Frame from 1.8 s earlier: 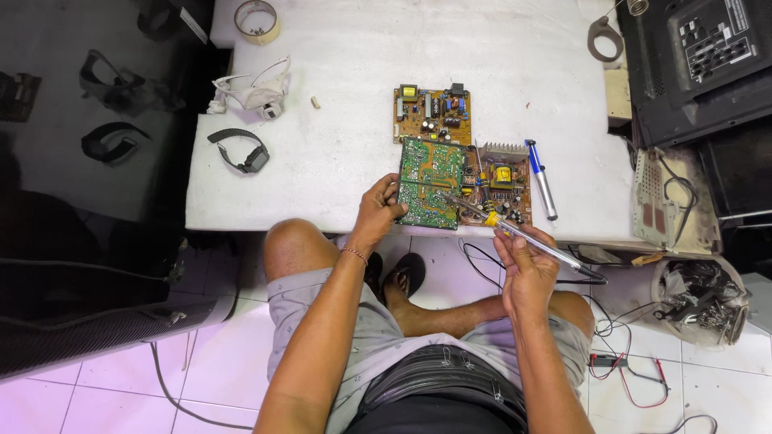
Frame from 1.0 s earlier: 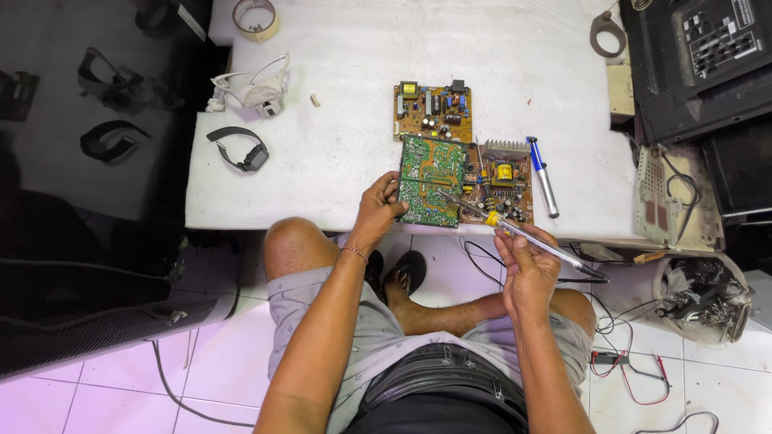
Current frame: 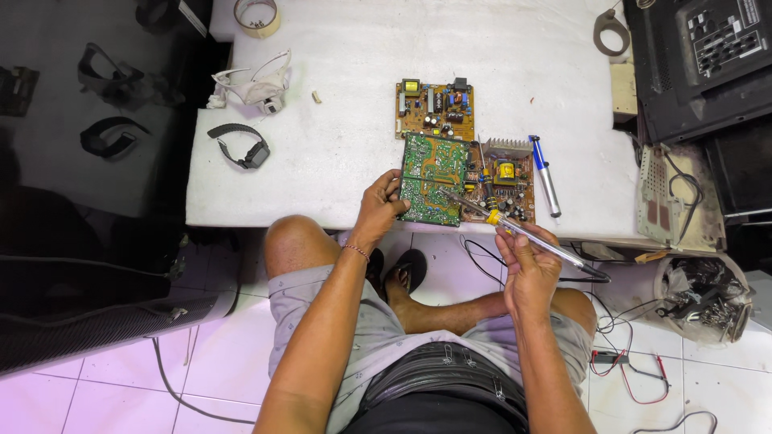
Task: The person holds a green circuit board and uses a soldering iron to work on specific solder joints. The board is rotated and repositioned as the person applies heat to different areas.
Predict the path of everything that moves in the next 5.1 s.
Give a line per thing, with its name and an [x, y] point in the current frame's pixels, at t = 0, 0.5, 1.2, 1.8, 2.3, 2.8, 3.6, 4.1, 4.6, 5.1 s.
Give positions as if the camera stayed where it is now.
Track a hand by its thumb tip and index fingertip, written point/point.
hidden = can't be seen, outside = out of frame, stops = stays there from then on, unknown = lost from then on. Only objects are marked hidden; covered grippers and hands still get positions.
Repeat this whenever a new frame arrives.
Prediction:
left hand: [409, 207]/[405, 175] [409, 208]/[405, 177] [410, 208]/[405, 175] [409, 208]/[404, 176] [409, 208]/[406, 176] [411, 207]/[407, 174] [412, 204]/[406, 170] [409, 204]/[403, 179] [420, 220]/[397, 176] [441, 216]/[405, 163]

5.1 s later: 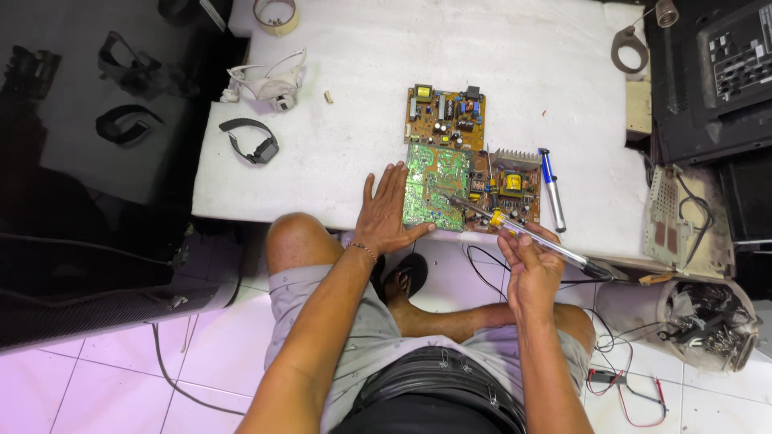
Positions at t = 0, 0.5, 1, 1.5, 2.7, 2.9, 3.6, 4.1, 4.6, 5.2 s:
soldering iron with yellow collar: [528, 234] [523, 233] [523, 232] [522, 231] [523, 231] [522, 234] [513, 241] stops
right hand: [525, 233]/[529, 226] [521, 234]/[526, 226] [522, 232]/[526, 226] [521, 230]/[525, 224] [520, 231]/[526, 224] [515, 233]/[523, 225] [501, 240]/[509, 231] stops

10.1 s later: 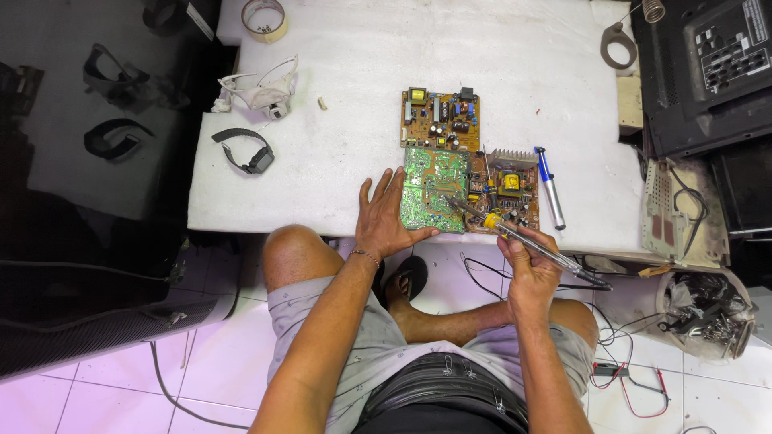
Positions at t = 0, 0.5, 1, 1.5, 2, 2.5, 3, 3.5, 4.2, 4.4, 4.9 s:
green circuit board: [435, 189] [435, 190] [435, 191] [433, 189] [434, 180] [447, 172] [435, 171] [445, 145] [451, 143] stops
soldering iron with yellow collar: [525, 241] [523, 240] [526, 242] [524, 238] [531, 231] [538, 228] [548, 230] [587, 223] stops
left hand: [439, 235]/[404, 173] [440, 235]/[403, 173] [440, 234]/[403, 173] [441, 230]/[401, 171] [410, 210]/[392, 197] [424, 199]/[419, 195] [409, 197]/[405, 192] [413, 188]/[403, 181] stops
right hand: [514, 239]/[522, 231] [513, 239]/[521, 231] [518, 239]/[525, 231] [515, 236]/[522, 227] [520, 229]/[527, 219] [529, 225]/[535, 216] [540, 226]/[544, 217] [583, 227]/[589, 212] [584, 226]/[594, 212] [585, 230]/[593, 215] [591, 229]/[601, 213]

